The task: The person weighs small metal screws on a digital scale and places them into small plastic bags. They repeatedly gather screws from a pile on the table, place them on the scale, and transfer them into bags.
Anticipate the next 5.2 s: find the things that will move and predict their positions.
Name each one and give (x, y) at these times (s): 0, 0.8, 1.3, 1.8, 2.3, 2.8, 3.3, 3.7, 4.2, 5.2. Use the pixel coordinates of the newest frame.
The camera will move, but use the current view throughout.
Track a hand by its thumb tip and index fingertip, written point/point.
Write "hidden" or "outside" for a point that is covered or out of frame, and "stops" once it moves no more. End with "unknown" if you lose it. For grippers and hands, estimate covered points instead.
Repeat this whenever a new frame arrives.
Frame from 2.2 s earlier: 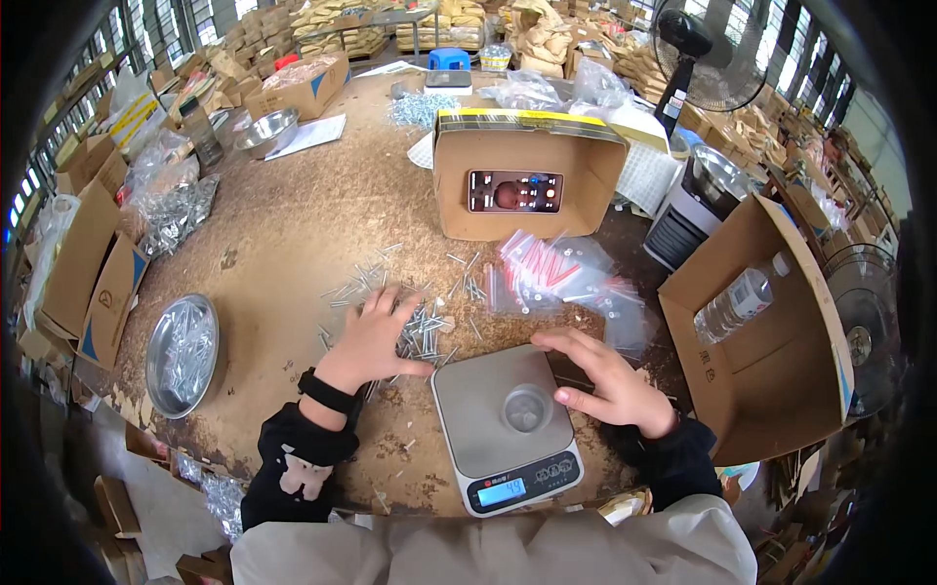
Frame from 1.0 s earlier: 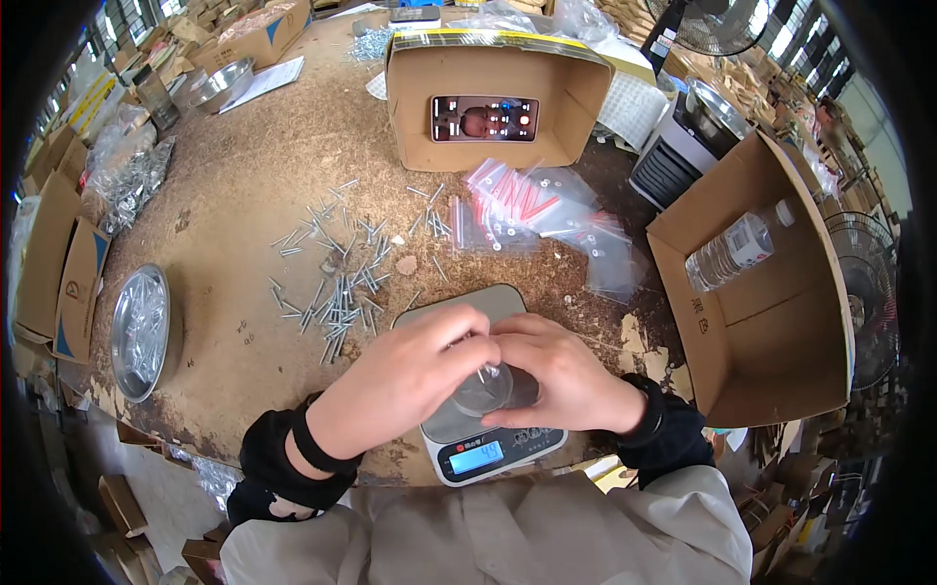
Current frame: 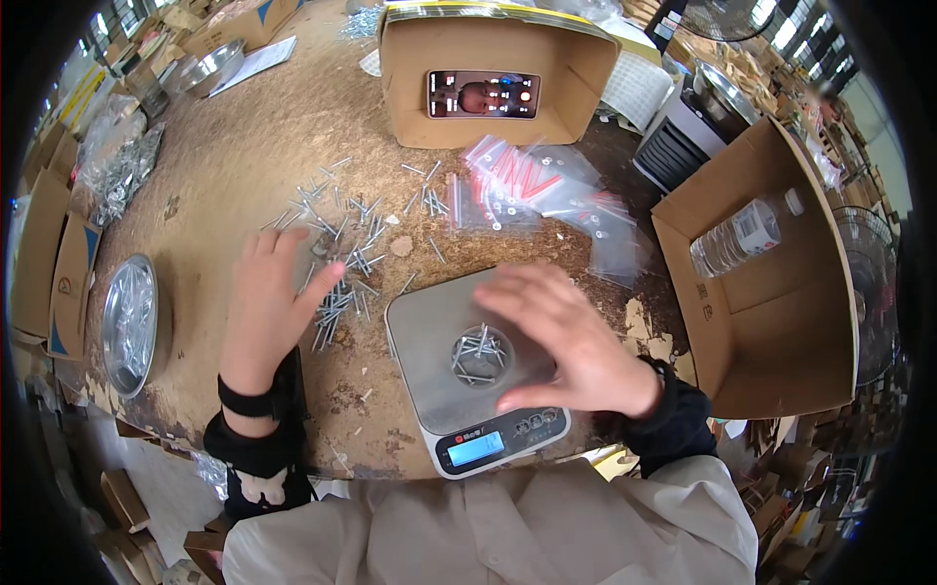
small clear zip bag: hidden (606, 257) (597, 263) (597, 264) (590, 260) (590, 260) (530, 432) (520, 426) (499, 436) (484, 481)
a few silver screws: hidden (321, 252) (452, 331) (408, 342) (346, 309) hidden hidden hidden hidden hidden
left hand: (337, 269)/(305, 235) (322, 257)/(317, 255) (454, 336)/(454, 320) (446, 342)/(449, 327) (383, 302)/(392, 300) (336, 247)/(323, 215) (471, 427)/(482, 398) (488, 450)/(455, 430) (495, 446)/(481, 446) (500, 519)/(518, 450)
right hand: (496, 396)/(486, 296) (607, 253)/(617, 249) (598, 260)/(607, 256) (599, 260)/(608, 256) (603, 247)/(610, 246) (605, 245)/(613, 241) (545, 417)/(546, 414) (549, 432)/(528, 401) (521, 446)/(511, 434) (528, 477)/(514, 473)

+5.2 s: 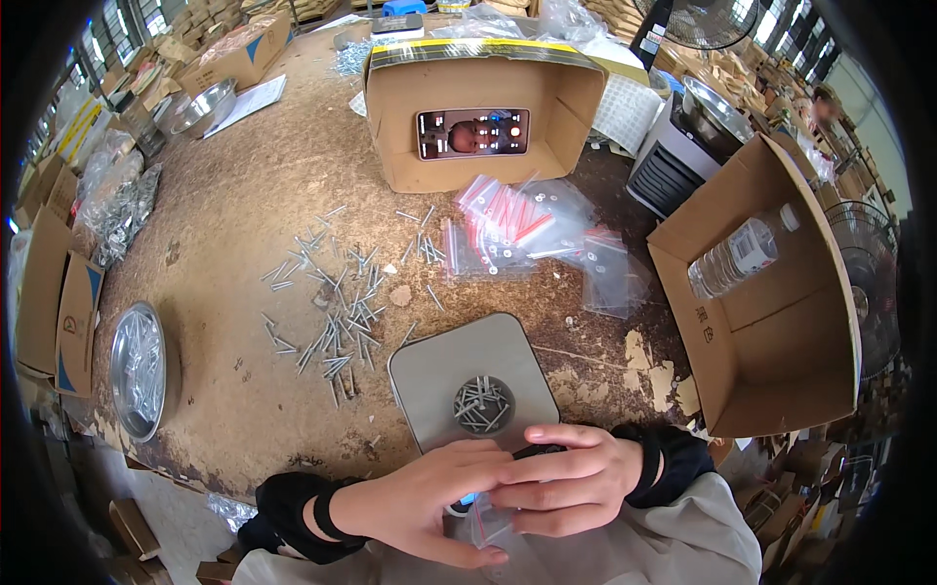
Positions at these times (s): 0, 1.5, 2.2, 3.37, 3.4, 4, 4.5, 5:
small translucent plastic cup: (483, 405) (483, 405) (521, 434) (537, 421) (542, 415) (498, 372) stops
small clear zip bag: (490, 521) (406, 396) (485, 440) (477, 428) (476, 428) (461, 441) (455, 447) (449, 449)
bunch of silver screws: (480, 404) (480, 404) hidden (475, 431) (473, 431) (457, 446) (452, 450) (447, 452)
left hand: (506, 554)/(522, 492) (431, 385)/(426, 340) (527, 465)/(519, 404) (513, 454)/(504, 419) (514, 453)/(498, 423) (509, 448)/(453, 444) (506, 452)/(459, 445) (501, 454)/(456, 448)
right hand: (532, 515)/(519, 512) (498, 435)/(484, 326) (506, 477)/(492, 361) (562, 432)/(498, 337) (577, 417)/(508, 327) (533, 281)/(521, 214) (503, 193)/(510, 157) (506, 181)/(511, 144)

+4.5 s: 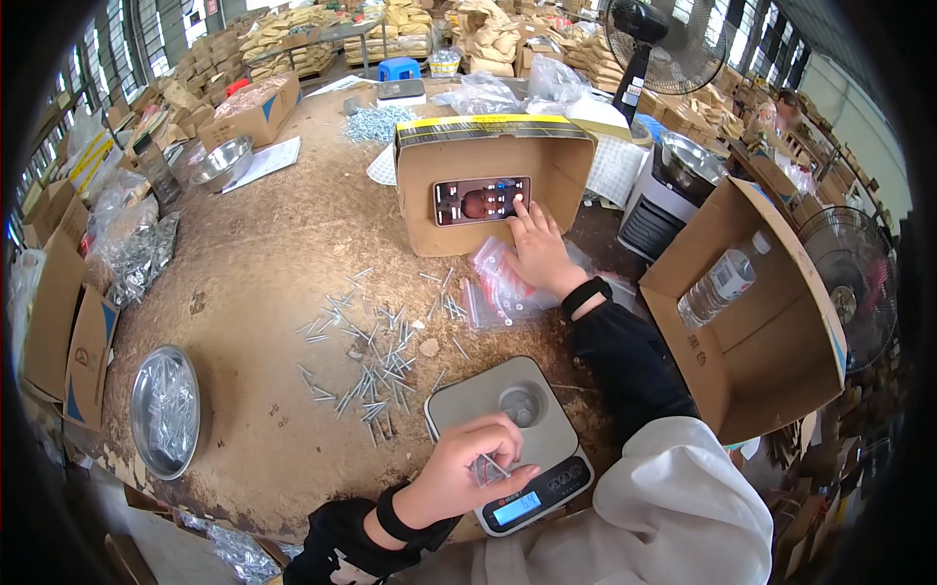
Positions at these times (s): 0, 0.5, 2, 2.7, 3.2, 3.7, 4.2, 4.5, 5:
small clear zip bag: (490, 469) (485, 472) (512, 470) (521, 502) (510, 488) (136, 409) hidden hidden hidden
bunch of silver screws: hidden hidden hidden hidden hidden hidden hidden (367, 365) (384, 342)
left hand: (535, 471)/(495, 466) (530, 473)/(492, 470) (502, 478)/(495, 468) (508, 506)/(510, 499) (478, 488)/(476, 487) (122, 409)/(131, 406) (287, 408)/(263, 377) (375, 435)/(324, 345) (412, 448)/(408, 349)
right hand: (509, 253)/(513, 220) (512, 243)/(515, 208) (531, 475)/(536, 460) (530, 501)/(534, 494) (537, 489)/(552, 481) (539, 524)/(556, 513) (531, 505)/(546, 497) (533, 456)/(534, 418) (533, 450)/(525, 421)

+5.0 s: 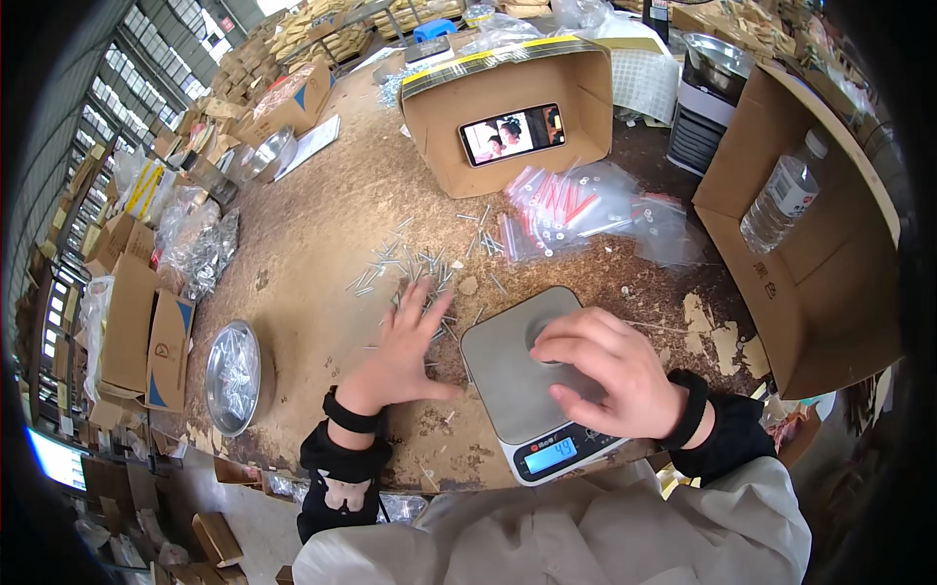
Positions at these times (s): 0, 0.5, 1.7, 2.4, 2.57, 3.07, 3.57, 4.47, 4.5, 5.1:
small translucent plastic cup: (545, 336) (545, 336) (436, 300) (485, 322) (506, 351) (511, 358) stops
bunch of silver screws: (423, 285) (420, 295) (434, 305) (466, 315) (498, 346) (509, 356) stops
left hand: (457, 391)/(448, 290) (421, 317)/(386, 255) (426, 313)/(415, 300) (464, 332)/(448, 296) (469, 335)/(459, 311) (442, 335)/(441, 318) (471, 384)/(462, 338) (486, 393)/(483, 377) (483, 393)/(480, 376) (387, 308)/(378, 304)
right hand: (559, 390)/(544, 355) (564, 382)/(551, 327) (446, 320)/(408, 274) (488, 356)/(450, 285) (525, 382)/(472, 297) (649, 253)/(654, 231) (631, 269)/(643, 263) (619, 276)/(631, 272) (620, 276)/(632, 272) (644, 223)/(657, 226)

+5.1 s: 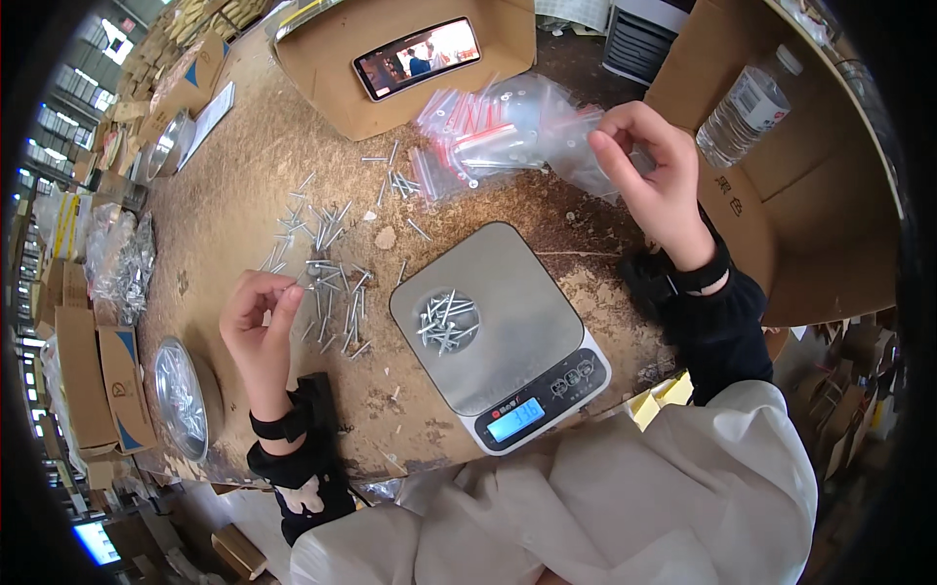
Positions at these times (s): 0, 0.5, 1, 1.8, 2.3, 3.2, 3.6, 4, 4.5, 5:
small translucent plastic cup: (448, 320) (448, 320) (448, 320) (448, 320) (448, 320) (448, 320) (448, 320) (484, 313) (542, 393) (542, 391)
small clear zip bag: (600, 164) (574, 270) (520, 392) (530, 436) (518, 463) (504, 463) (325, 399) (335, 351) (517, 377) (523, 385)
bunch of silver screws: (445, 320) (445, 320) (445, 320) (445, 320) (445, 320) (445, 320) (445, 320) (480, 314) (523, 381) (524, 379)
left hand: (299, 288)/(289, 286) (280, 308)/(293, 300) (484, 439)/(488, 394) (534, 464)/(513, 450) (518, 458)/(519, 448) (523, 499)/(551, 425) (330, 470)/(372, 328) (398, 345)/(345, 293) (561, 412)/(547, 320) (568, 425)/(565, 325)
right hand: (585, 138)/(601, 140) (633, 254)/(625, 261) (593, 378)/(593, 354) (541, 452)/(518, 462) (549, 453)/(515, 499) (546, 460)/(535, 456) (523, 340)/(470, 244) (511, 342)/(524, 318) (546, 405)/(467, 312) (542, 422)/(476, 297)

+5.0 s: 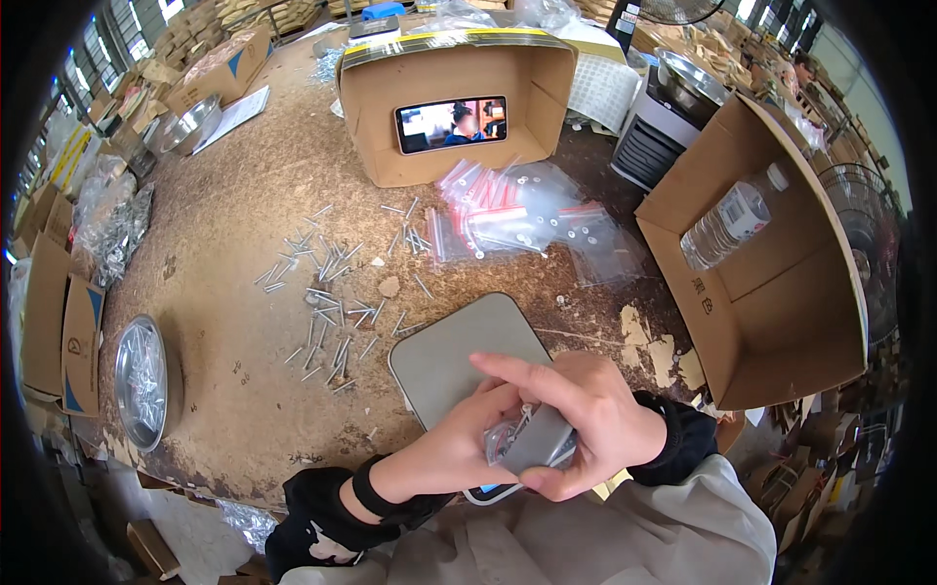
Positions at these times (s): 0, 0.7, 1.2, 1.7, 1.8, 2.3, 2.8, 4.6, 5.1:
small translucent plastic cup: (539, 439) (543, 431) (545, 435) (522, 330) (510, 334) stops
small clear zip bag: (501, 442) (505, 430) (505, 430) (495, 434) (489, 436) (478, 422) (477, 422) (510, 420) (525, 433)
bunch of silver screws: (511, 433) (508, 424) (505, 430) (493, 431) (488, 436) (477, 422) (478, 425) hidden (544, 441)
left hand: (539, 481)/(546, 393) (537, 465)/(542, 393) (541, 459)/(538, 397) (536, 452)/(523, 426) (531, 451)/(509, 438) (521, 438)/(493, 408) (521, 437)/(493, 330) (499, 426)/(486, 420) (513, 448)/(506, 441)
right hand: (524, 471)/(486, 354) (530, 472)/(513, 313) (552, 482)/(509, 335) (532, 365)/(531, 277) (521, 372)/(512, 296) (522, 434)/(522, 407) (512, 446)/(494, 411) (529, 431)/(540, 416) (520, 448)/(531, 441)

